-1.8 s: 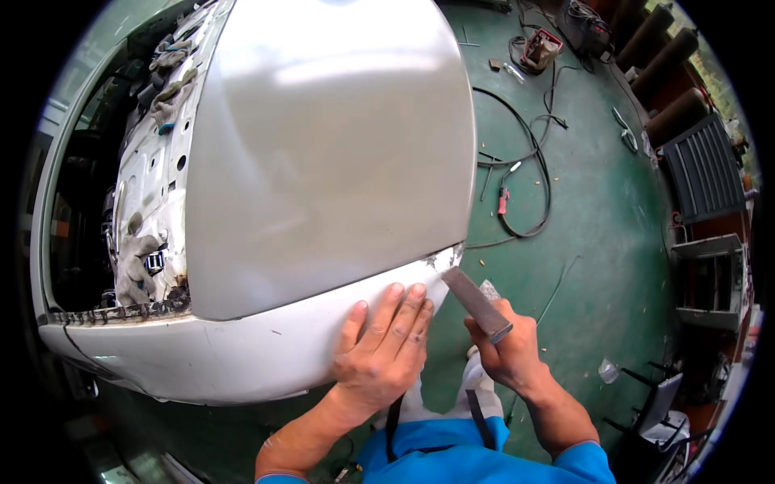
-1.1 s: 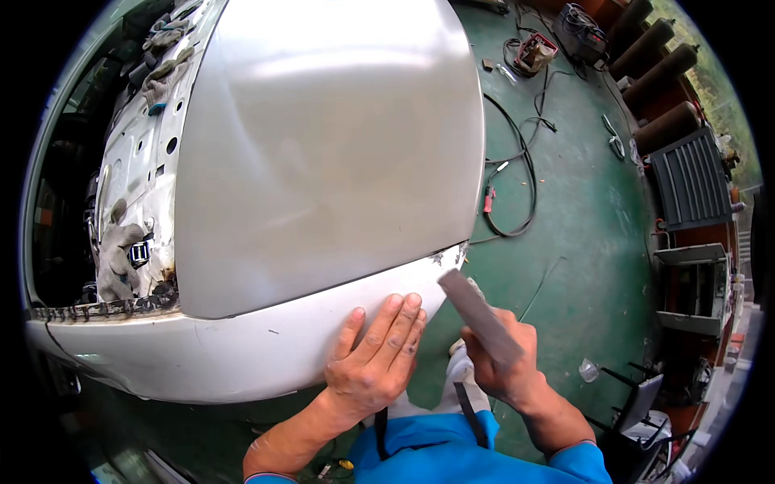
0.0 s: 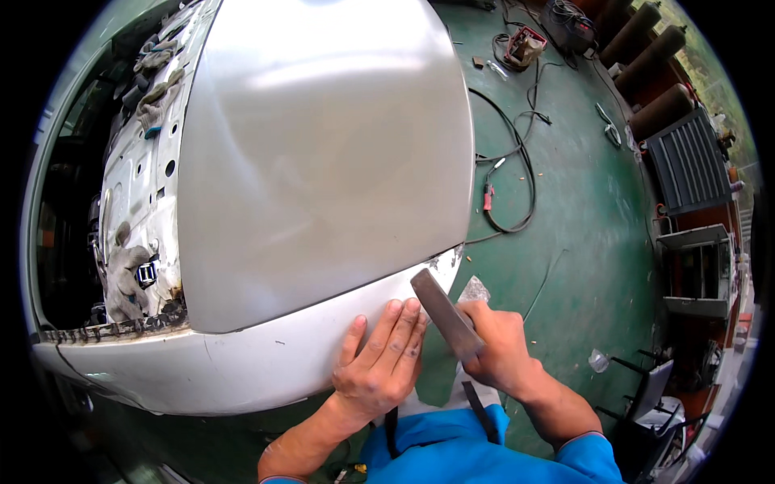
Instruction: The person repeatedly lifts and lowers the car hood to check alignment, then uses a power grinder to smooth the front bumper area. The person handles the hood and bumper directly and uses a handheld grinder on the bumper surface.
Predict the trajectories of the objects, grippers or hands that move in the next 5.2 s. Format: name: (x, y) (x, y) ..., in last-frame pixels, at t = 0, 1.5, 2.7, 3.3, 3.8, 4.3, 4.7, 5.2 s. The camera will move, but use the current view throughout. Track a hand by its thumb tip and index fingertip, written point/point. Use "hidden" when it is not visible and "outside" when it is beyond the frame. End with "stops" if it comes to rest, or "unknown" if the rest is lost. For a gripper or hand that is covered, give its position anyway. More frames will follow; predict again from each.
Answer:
metal body hammer: (458, 322) (487, 333) (490, 313) (542, 312) (507, 356) (502, 347) (507, 337) (531, 332)
left hand: (413, 348)/(413, 320) (358, 211)/(308, 161) (355, 215)/(309, 163) (296, 228)/(248, 179) (263, 221)/(226, 167) (256, 220)/(214, 175) (327, 239)/(265, 204) (319, 328)/(267, 294)
right hand: (461, 334)/(459, 314) (484, 344)/(487, 310) (494, 321)/(493, 302) (529, 314)/(535, 317) (493, 353)/(501, 362) (488, 342)/(498, 349) (502, 349)/(512, 344) (534, 344)/(538, 344)

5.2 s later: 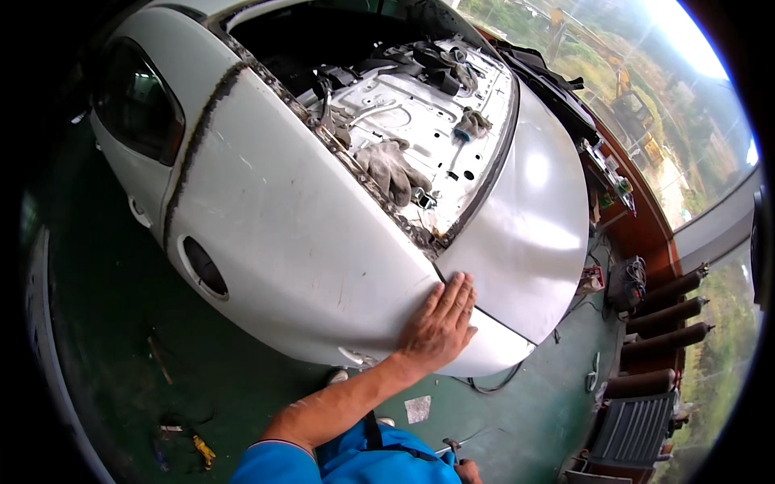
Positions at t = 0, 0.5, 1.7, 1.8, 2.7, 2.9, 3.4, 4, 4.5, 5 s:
metal body hammer: (455, 454) (470, 478) (443, 426) (442, 427) (439, 419) (440, 417) (419, 402) stops
white car trunk lid (hood): (535, 206) (535, 206) (535, 206) (535, 206) (534, 217) (530, 219) (492, 224) (475, 227) (505, 210) (529, 199)
left hand: (475, 329)/(472, 291) (473, 343)/(478, 329) (474, 219)/(461, 189) (471, 213)/(451, 184) (464, 201)/(445, 200) (462, 198)/(446, 184) (418, 165)/(394, 154) (438, 154)/(409, 150) (439, 193)/(429, 178) (403, 208)/(403, 186)
right hand: (453, 462)/(454, 465) (461, 477)/(469, 477) (444, 439)/(449, 443) (442, 438)/(447, 444) (444, 428)/(447, 433) (445, 429)/(449, 434) (434, 407)/(432, 413) (442, 416)/(440, 416) (524, 370)/(521, 369) (449, 187)/(453, 177)

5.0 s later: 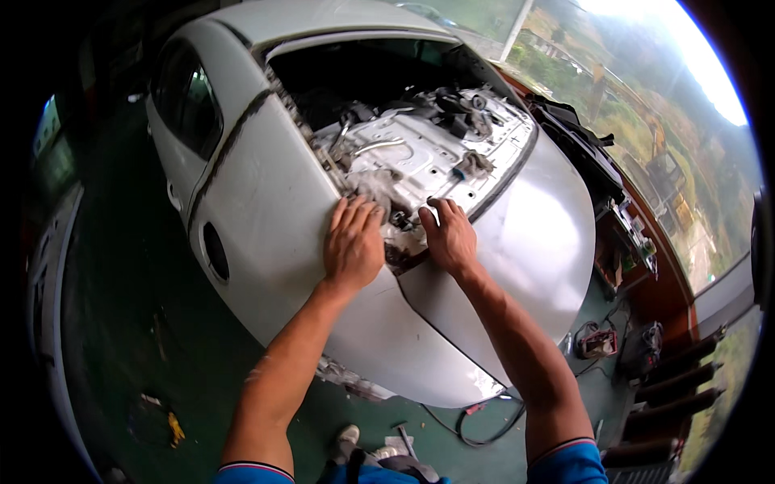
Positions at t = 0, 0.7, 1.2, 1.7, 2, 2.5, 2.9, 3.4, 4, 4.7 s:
white car trunk lid (hood): (523, 242) (525, 255) (522, 265) (523, 262) (516, 252) stops
left hand: (378, 226)/(381, 207) (380, 235)/(381, 227) (396, 257)/(393, 248) (389, 253)/(391, 245) (389, 250)/(391, 241) (421, 280)/(412, 245) (492, 293)/(473, 261) (477, 289)/(448, 271) (470, 262)/(436, 243) (460, 274)/(432, 252)
right hand: (426, 214)/(434, 207) (400, 237)/(408, 213) (403, 223)/(413, 216) (408, 216)/(418, 214) (431, 239)/(439, 234) outside (493, 464)/(490, 464) (520, 459)/(522, 457) (549, 373)/(546, 375) (552, 369)/(549, 372)

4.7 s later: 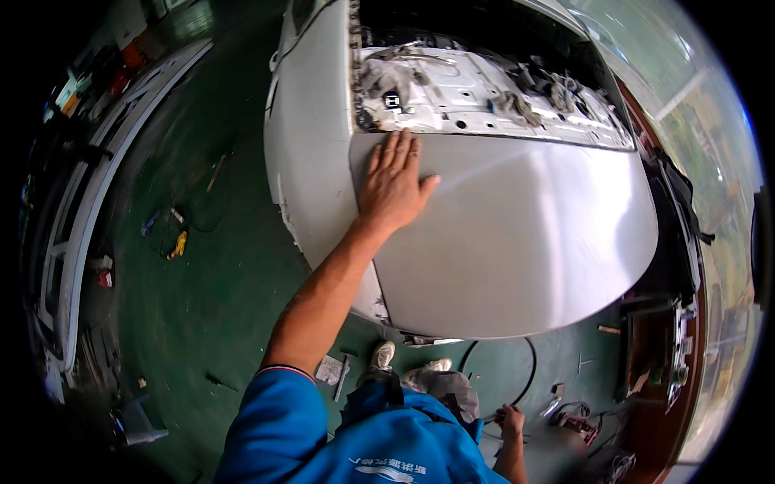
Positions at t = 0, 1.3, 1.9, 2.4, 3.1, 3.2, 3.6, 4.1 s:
left hand: (434, 176)/(415, 139) (297, 265)/(266, 266) (342, 319)/(336, 320) (327, 328)/(320, 324) (360, 308)/(342, 304) (387, 288)/(365, 284) (489, 277)/(476, 273) (528, 331)/(525, 335)
right hand: (507, 405)/(503, 406) (577, 278)/(574, 277) (599, 281)/(598, 282) (586, 285)/(582, 285) (579, 287)/(575, 287) (578, 285)/(574, 286) (591, 290)/(588, 292) (599, 263)/(598, 266)

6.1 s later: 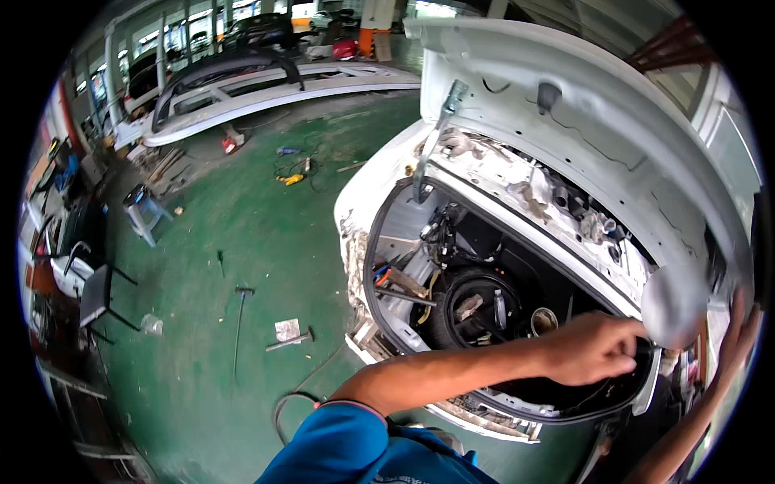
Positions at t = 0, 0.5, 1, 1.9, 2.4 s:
white car trunk lid (hood): (599, 121) (602, 127) (604, 131) (559, 118) (587, 131)
left hand: (626, 365)/(644, 330) (411, 199)/(408, 193) (455, 154)/(447, 154) (434, 144)/(429, 146) (423, 128)/(438, 139)

